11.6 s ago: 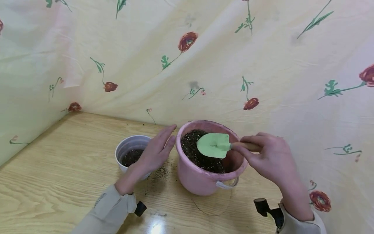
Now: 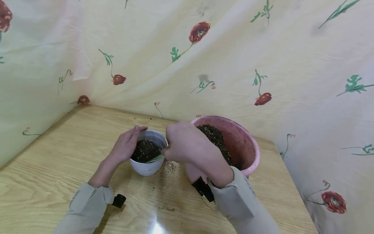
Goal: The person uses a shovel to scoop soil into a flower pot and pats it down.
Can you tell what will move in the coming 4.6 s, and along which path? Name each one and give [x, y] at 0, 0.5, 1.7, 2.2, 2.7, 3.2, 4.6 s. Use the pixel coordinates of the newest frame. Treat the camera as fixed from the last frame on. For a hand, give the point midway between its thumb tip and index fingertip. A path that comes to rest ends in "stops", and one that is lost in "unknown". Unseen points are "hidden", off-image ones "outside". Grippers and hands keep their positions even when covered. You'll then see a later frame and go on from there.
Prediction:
green trowel with wooden handle: [160, 157] [165, 156] [199, 152] [226, 144] [243, 136] [243, 133] [218, 142]
right hand: [176, 151] [184, 151] [218, 157] [246, 150] [262, 141] [261, 137] [234, 138]

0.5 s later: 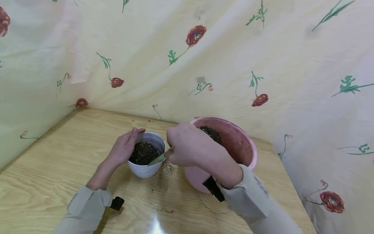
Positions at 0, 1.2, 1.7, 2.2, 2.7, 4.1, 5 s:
green trowel with wooden handle: [162, 157] [196, 153] [223, 145] [239, 136] [240, 134] [216, 143] [216, 149]
left hand: [146, 129] [151, 133] [169, 141] [183, 140] [198, 139] [200, 139] unknown
right hand: [182, 152] [214, 158] [242, 150] [259, 142] [257, 138] [231, 139] [229, 142]

